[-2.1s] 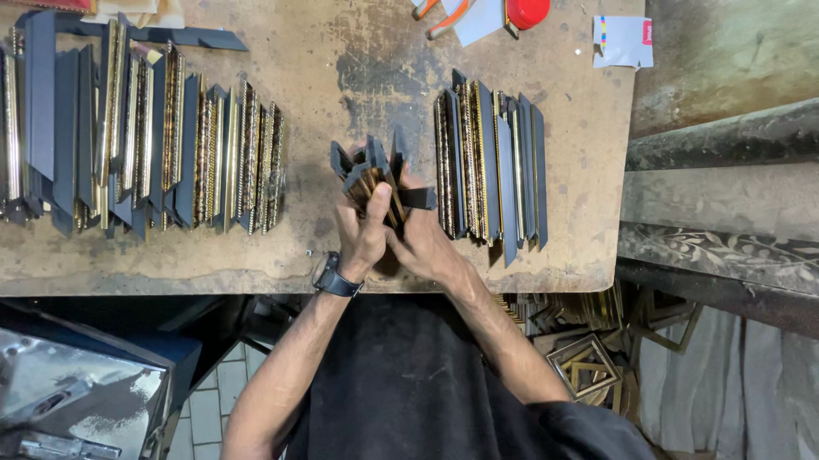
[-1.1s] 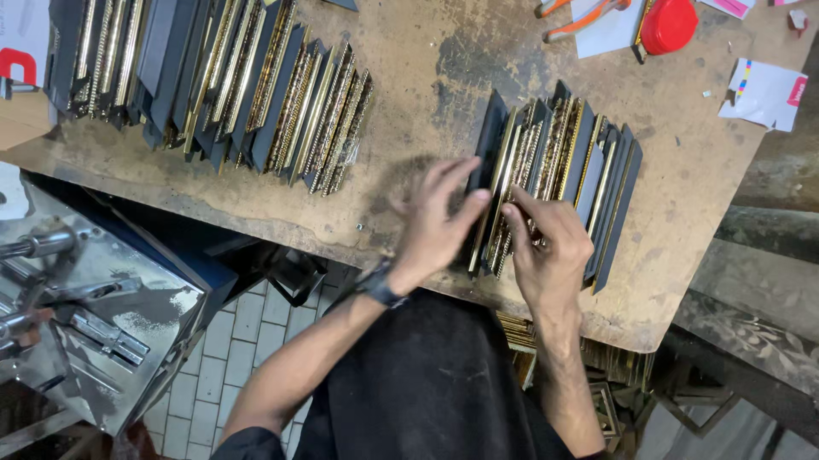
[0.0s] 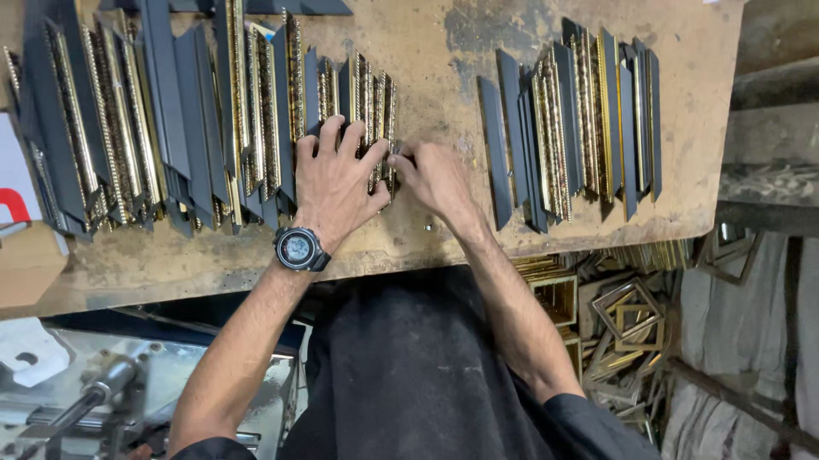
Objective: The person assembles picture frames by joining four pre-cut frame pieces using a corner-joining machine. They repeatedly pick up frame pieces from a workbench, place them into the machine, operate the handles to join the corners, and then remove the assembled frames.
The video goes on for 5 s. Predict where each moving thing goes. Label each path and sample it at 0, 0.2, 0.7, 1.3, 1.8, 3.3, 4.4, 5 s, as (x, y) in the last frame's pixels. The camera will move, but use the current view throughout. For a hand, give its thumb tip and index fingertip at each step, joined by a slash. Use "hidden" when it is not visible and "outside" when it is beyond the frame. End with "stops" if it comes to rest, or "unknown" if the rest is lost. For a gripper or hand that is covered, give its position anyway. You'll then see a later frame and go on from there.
metal corner-joining machine: (141, 409) (141, 409) (141, 409) (141, 409) (141, 409) (141, 409) (75, 454) (171, 430)
left hand: (379, 186)/(380, 140) (381, 187)/(379, 141) (397, 157)/(403, 121) (214, 81)/(106, 44) (334, 112)/(272, 81) outside (203, 450)/(186, 414) outside/(230, 432)
right hand: (395, 160)/(407, 164) (393, 159)/(403, 156) (409, 135)/(414, 139) (344, 124)/(385, 100) (352, 130)/(378, 99) (700, 178)/(667, 174) (468, 339)/(459, 337) (215, 312)/(212, 326)

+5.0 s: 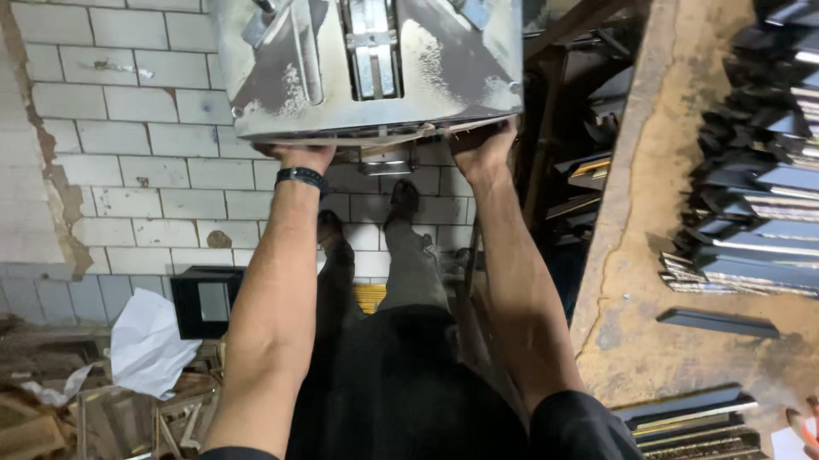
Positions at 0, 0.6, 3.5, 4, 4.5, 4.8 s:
metal corner-joining machine: (371, 38) (386, 78) (412, 49) (412, 47) (408, 12) (432, 30)
left hand: (259, 117)/(296, 81) (273, 111)/(304, 89) (258, 100)/(285, 76) (269, 103)/(297, 74) (269, 183)/(289, 174) (257, 260)/(267, 258)

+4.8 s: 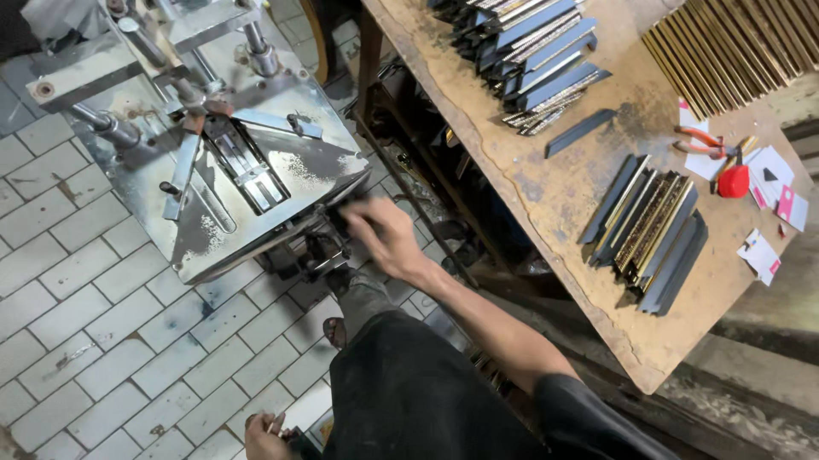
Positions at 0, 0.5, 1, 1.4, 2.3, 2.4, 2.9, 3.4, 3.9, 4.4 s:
short black and gold frame piece: (578, 133) (578, 133) (578, 133) (597, 131) (335, 217) (315, 227) (305, 202) (238, 226) (190, 192) (214, 198)
long black and gold frame piece: hidden hidden (669, 226) (660, 197) (358, 189) (348, 199) (331, 167) (363, 177) (293, 170) (293, 176)
left hand: (251, 413)/(259, 408) (344, 286)/(350, 276) (588, 122)/(583, 112) (582, 141)/(581, 136) (360, 236)/(358, 227) (332, 244)/(329, 232) (324, 225)/(327, 220) (258, 246)/(248, 237) (205, 206)/(187, 200) (215, 209)/(200, 194)
right hand: (346, 218)/(343, 210) (630, 200)/(633, 197) (697, 211)/(707, 217) (698, 178)/(692, 161) (375, 219)/(367, 212) (359, 248)/(352, 218) (368, 263)/(348, 231) (356, 187)/(350, 164) (295, 168)/(275, 152) (279, 168)/(261, 153)

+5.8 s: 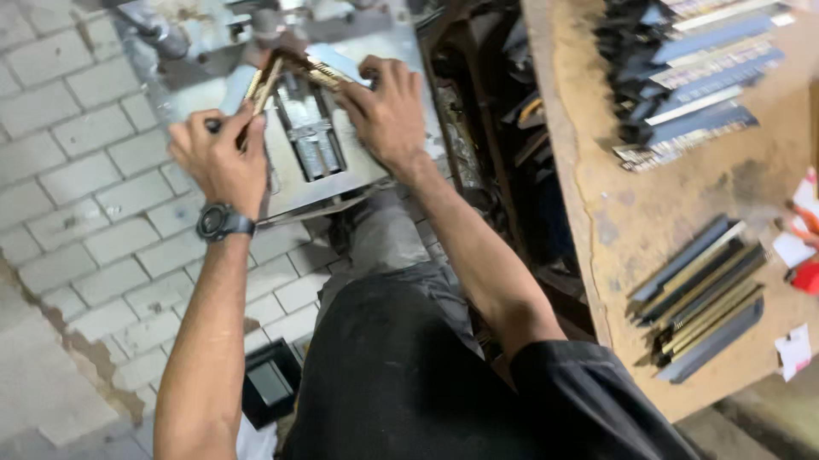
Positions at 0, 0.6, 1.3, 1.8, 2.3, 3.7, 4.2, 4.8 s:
short black and gold frame piece: (257, 100) (289, 179) (289, 179) (289, 179) (289, 179) (289, 179) (289, 179) (298, 170)
long black and gold frame piece: (339, 83) (342, 131) (342, 131) (342, 131) (350, 103) (375, 175) (375, 175) (362, 175)
short black and gold frame piece: hidden hidden (799, 229) (407, 213) (244, 152) (283, 126) (285, 122) (264, 138)
long black and gold frame piece: hidden hidden outside (538, 317) (335, 106) (359, 109) (354, 109) (348, 127)
left hand: (264, 137)/(254, 130) (592, 223)/(598, 208) (796, 206)/(815, 171) (406, 247)/(392, 221) (241, 195)/(227, 169) (286, 131)/(273, 119) (281, 125)/(271, 120) (338, 171)/(340, 145)
right hand: (341, 112)/(343, 98) (772, 291)/(788, 292) outside (556, 297)/(547, 269) (375, 128)/(340, 101) (366, 118)/(360, 96) (356, 110)/(353, 92) (371, 136)/(360, 94)

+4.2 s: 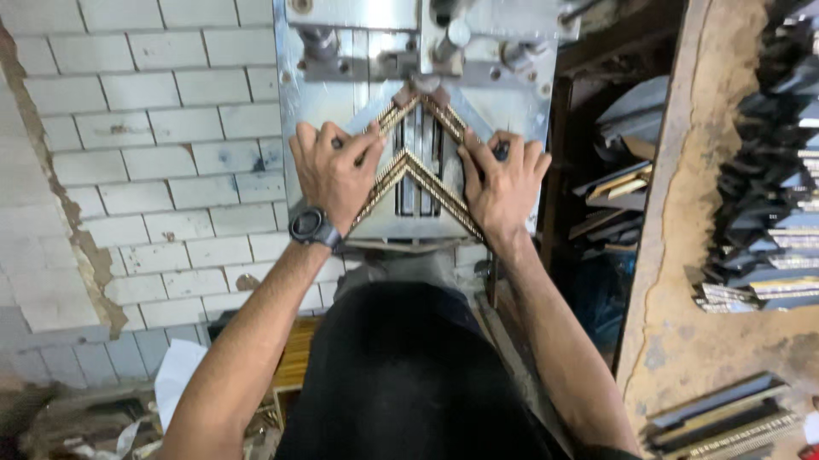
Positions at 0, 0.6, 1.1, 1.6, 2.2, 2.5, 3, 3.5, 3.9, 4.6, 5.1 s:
short black and gold frame piece: (375, 192) (383, 175) (352, 270) (377, 236) (375, 239) (378, 239) (346, 209) (217, 285) (473, 143) (462, 107) (474, 67)
long black and gold frame piece: (448, 198) (438, 195) (352, 149) (381, 112) (384, 110) (383, 112) (361, 104) (262, 192) (458, 238) (458, 222) (461, 191)
short black and gold frame piece: (386, 124) (363, 136) (470, 138) (464, 106) (464, 106) (464, 105) (468, 111) (378, 241) (355, 244) (373, 242) (377, 207)
long black and gold frame piece: (461, 133) (452, 152) (452, 253) (456, 227) (456, 228) (456, 224) (451, 215) (334, 336) (362, 150) (380, 116) (389, 71)
left hand: (381, 126)/(373, 117) (423, 190)/(435, 166) (350, 185)/(336, 174) (387, 125)/(383, 104) (387, 139)/(383, 121) (386, 135)/(382, 117) (398, 259)/(397, 241) (184, 203)/(212, 210) (433, 108)/(421, 88) (380, 133)/(379, 110) (388, 110)/(386, 90)
right hand: (462, 134)/(467, 115) (469, 167)/(480, 126) (490, 172)/(493, 149) (476, 131)/(481, 109) (467, 141)/(470, 120) (471, 138)/(472, 117) (489, 146)/(503, 105) (497, 148)/(504, 116) (477, 180)/(488, 113) (472, 123)/(478, 105) (469, 104)/(489, 101)

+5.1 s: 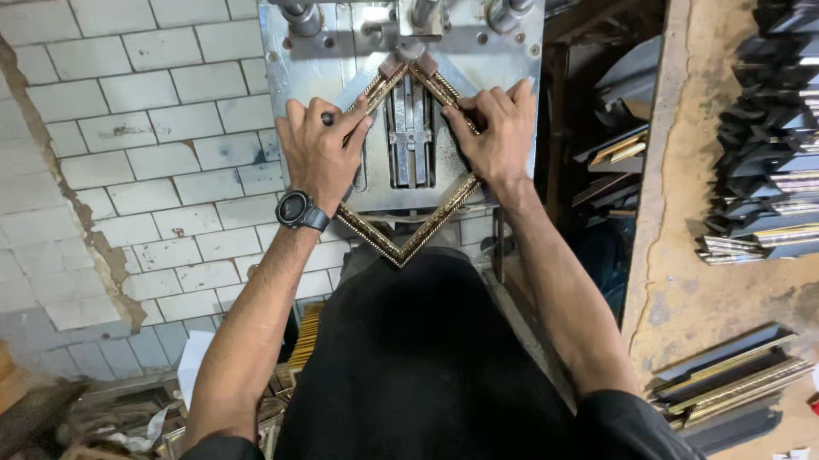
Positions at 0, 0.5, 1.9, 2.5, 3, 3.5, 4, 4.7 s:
short black and gold frame piece: (445, 96) (444, 128) hidden hidden hidden hidden hidden hidden
long black and gold frame piece: (445, 212) (439, 230) hidden hidden hidden hidden hidden hidden
short black and gold frame piece: (363, 231) (363, 248) hidden hidden hidden hidden hidden hidden
long black and gold frame piece: (366, 105) (366, 131) hidden hidden hidden hidden hidden hidden
short black and gold frame piece: hidden hidden hidden outside (446, 163) (397, 94) stops
long black and gold frame piece: hidden hidden hidden outside (671, 290) (477, 100) stops
left hand: (367, 140)/(364, 122) (356, 152)/(335, 129) outside outside (428, 224)/(428, 199) (391, 124)/(387, 97) (392, 122)/(389, 101) (391, 127)/(388, 112)
right hand: (444, 129)/(462, 126) (439, 137)/(457, 130) outside outside (670, 326)/(693, 309) (487, 133)/(485, 110) (484, 129)/(482, 106) (481, 134)/(483, 121)

